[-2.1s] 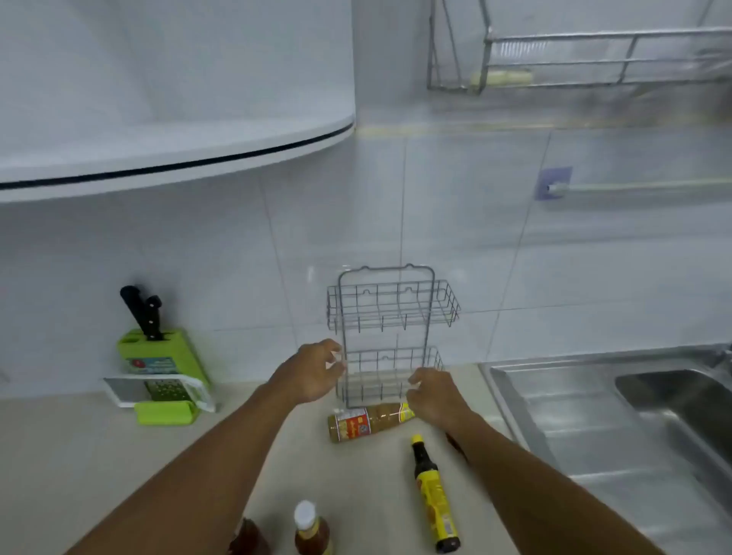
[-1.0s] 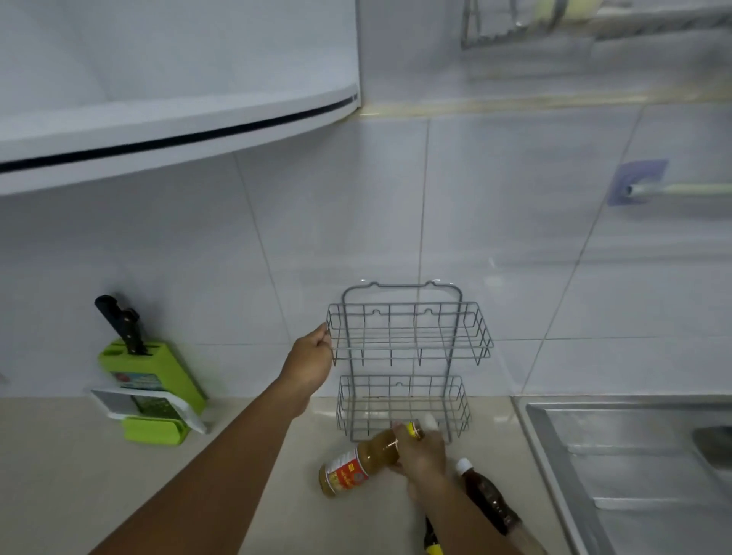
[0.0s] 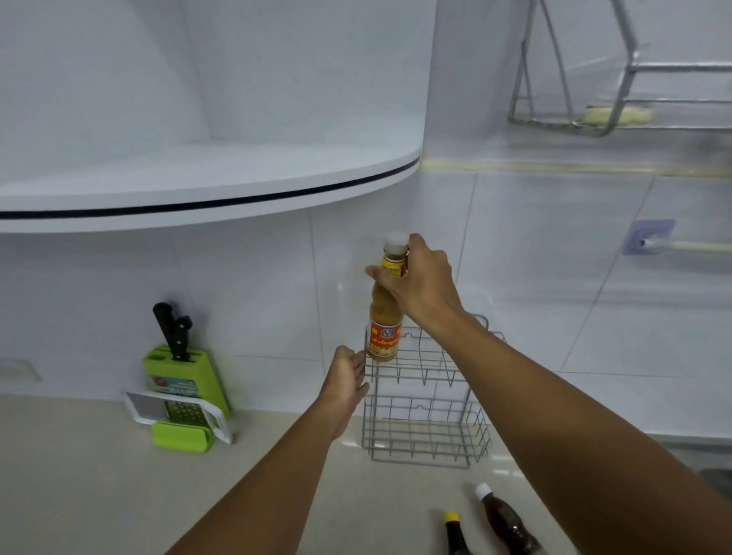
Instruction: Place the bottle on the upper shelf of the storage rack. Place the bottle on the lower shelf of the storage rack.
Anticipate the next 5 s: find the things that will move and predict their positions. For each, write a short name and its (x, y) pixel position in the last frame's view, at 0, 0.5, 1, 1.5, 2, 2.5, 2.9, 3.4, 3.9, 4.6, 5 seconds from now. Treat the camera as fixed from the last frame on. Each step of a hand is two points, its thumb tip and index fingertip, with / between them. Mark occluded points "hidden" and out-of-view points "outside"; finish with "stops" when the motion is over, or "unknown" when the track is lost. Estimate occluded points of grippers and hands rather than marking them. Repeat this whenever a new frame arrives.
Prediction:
tall tan sauce bottle with red and yellow labels: (388, 302) (380, 323) stops
dark seasoning bottle with yellow cap and label: (457, 544) (457, 544) (457, 544) outside (469, 498) (464, 316) (441, 315) (421, 348) (416, 343) (414, 336) (414, 336)
brown fish sauce bottle with white cap: (510, 528) (510, 528) (510, 528) (512, 537) (519, 492) (500, 307) (469, 318) (448, 333) stops
left hand: (350, 355)/(360, 355) (361, 361)/(369, 353) (446, 485)/(438, 479) outside (491, 454)/(470, 444) (502, 301)/(467, 287) (463, 296)/(435, 281) (433, 315)/(423, 296) (417, 311)/(417, 290) (303, 411)/(313, 406) outside
right hand: (368, 267)/(395, 254) (354, 293)/(387, 276) (463, 390)/(460, 376) (505, 546)/(518, 530) (505, 478)/(508, 463) (494, 311)/(508, 290) (465, 328)/(479, 302) (445, 345)/(452, 317) (439, 348)/(447, 319) (372, 409)/(364, 387) outside

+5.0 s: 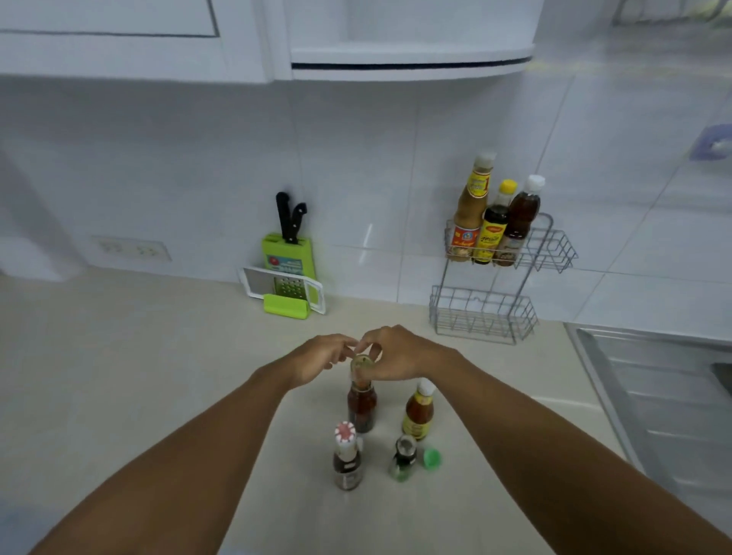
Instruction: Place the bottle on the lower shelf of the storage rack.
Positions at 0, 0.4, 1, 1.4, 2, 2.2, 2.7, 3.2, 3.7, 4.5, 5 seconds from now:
dark red sauce bottle with gold cap: (361, 398) (362, 399) (375, 321) (379, 308) (413, 325) (422, 293) (477, 285) (466, 285) (451, 286) (459, 282) (459, 282)
small chili sauce bottle with white cap and yellow label: (419, 412) (419, 412) (419, 412) (419, 412) (419, 412) (419, 412) (419, 412) (419, 412) (419, 412) (419, 412) (438, 353)
left hand: (344, 358)/(359, 353) (366, 406)/(368, 379) (401, 323)/(407, 311) (423, 305)/(407, 287) (457, 302)/(450, 292) (454, 276)/(441, 260) (433, 303)/(437, 278) (429, 310)/(433, 310) (437, 306)/(446, 311) (408, 364)/(411, 344) (458, 382)/(451, 345)
right hand: (353, 377)/(356, 355) (360, 388)/(356, 369) (395, 274)/(391, 258) (438, 244)/(443, 273) (448, 220)/(447, 245) (443, 208)/(448, 233) (470, 280)/(483, 270) (463, 288)/(474, 274) (438, 271)/(450, 269) (433, 389)/(415, 369) (455, 323)/(454, 319)

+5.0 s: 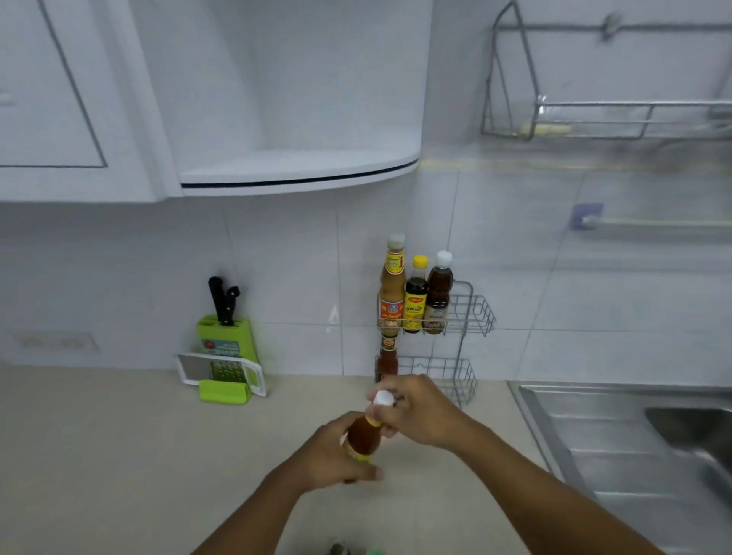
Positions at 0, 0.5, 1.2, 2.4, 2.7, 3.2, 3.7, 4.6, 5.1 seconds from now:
small chili sauce bottle with white cap and yellow label: (365, 435) (385, 362) (403, 359) (416, 366) (409, 369) stops
small dark bottle with green label: (337, 549) (337, 549) (337, 549) (337, 549) (337, 549) (337, 549) (337, 549) outside (373, 520)
green bottle cap: (374, 552) (374, 552) (374, 552) (374, 552) (374, 552) (374, 552) (374, 552) outside (398, 509)
left hand: (381, 467)/(376, 424) (385, 387)/(381, 355) (421, 394)/(398, 349) (391, 386)/(393, 376) (385, 389)/(378, 367) (386, 386)/(382, 360) (356, 394)/(362, 381) outside/(342, 539) (390, 535)/(385, 501)
right hand: (371, 403)/(372, 398) (413, 314)/(408, 329) (412, 305)/(420, 325) (411, 358)/(420, 357) (401, 358)/(411, 356) (410, 370)/(418, 351) (404, 400)/(393, 394) outside (402, 540)/(387, 503)

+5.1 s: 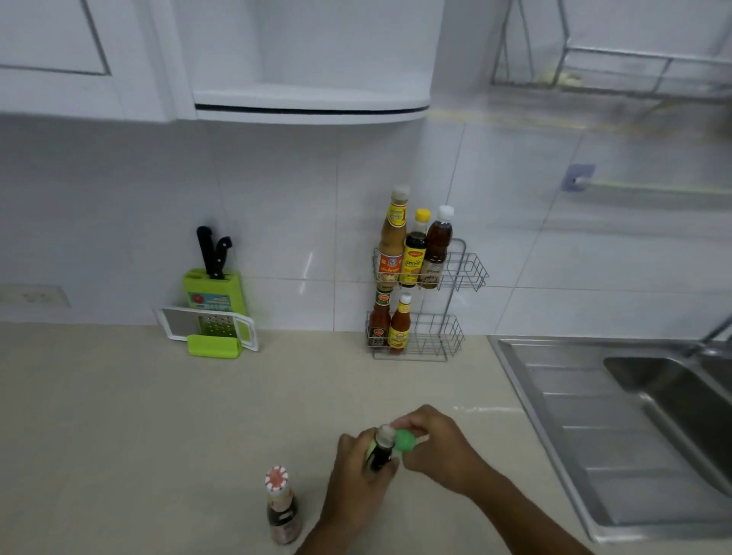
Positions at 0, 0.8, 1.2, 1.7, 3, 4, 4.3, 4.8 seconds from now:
small dark bottle with green label: (379, 452) (404, 346) (424, 326) (432, 336) (436, 322) (419, 330) stops
green bottle cap: (404, 441) (431, 310) (447, 296) (452, 301) (449, 314) (424, 314) stops
left hand: (398, 463)/(392, 434) (425, 362)/(433, 350) (451, 340)/(446, 323) (463, 348)/(463, 330) (378, 341)/(366, 329) (374, 327)/(375, 319) (324, 339)/(327, 344) (255, 451)/(293, 462)
right hand: (409, 465)/(394, 435) (441, 314)/(419, 302) (430, 261)/(457, 314) (437, 280)/(468, 295) (435, 308)/(446, 312) (425, 318)/(423, 312) (351, 370)/(347, 370) (277, 488)/(262, 488)

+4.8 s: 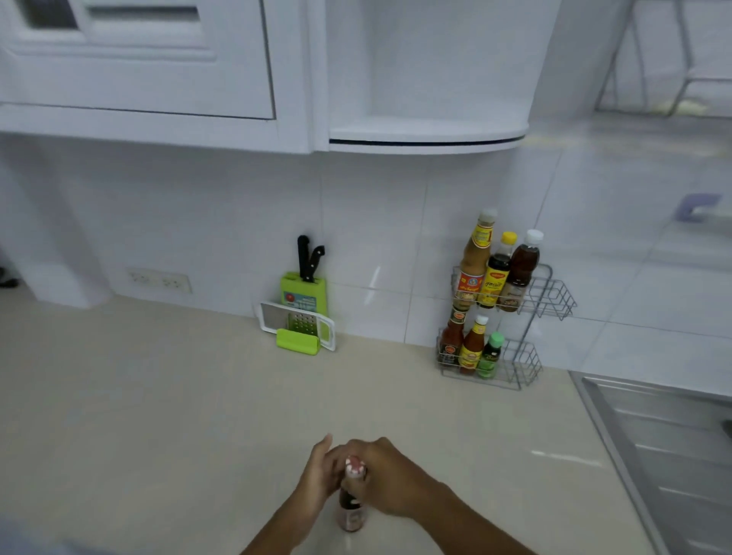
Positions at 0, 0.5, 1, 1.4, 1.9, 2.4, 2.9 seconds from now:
dark sauce bottle with red and white cap: (352, 499) (392, 395) (505, 344) (533, 344) (529, 323) (538, 336) (523, 338)
left hand: (331, 438)/(362, 457) (405, 425)/(411, 405) (511, 365)/(503, 334) (549, 365)/(541, 338) (559, 345)/(538, 319) (458, 355)/(450, 345) (459, 358)/(446, 345)
right hand: (351, 474)/(338, 471) (396, 351)/(411, 351) (525, 292)/(525, 305) (550, 278)/(549, 293) (528, 294)/(537, 309) (532, 325)/(551, 339) (518, 336)/(537, 345)

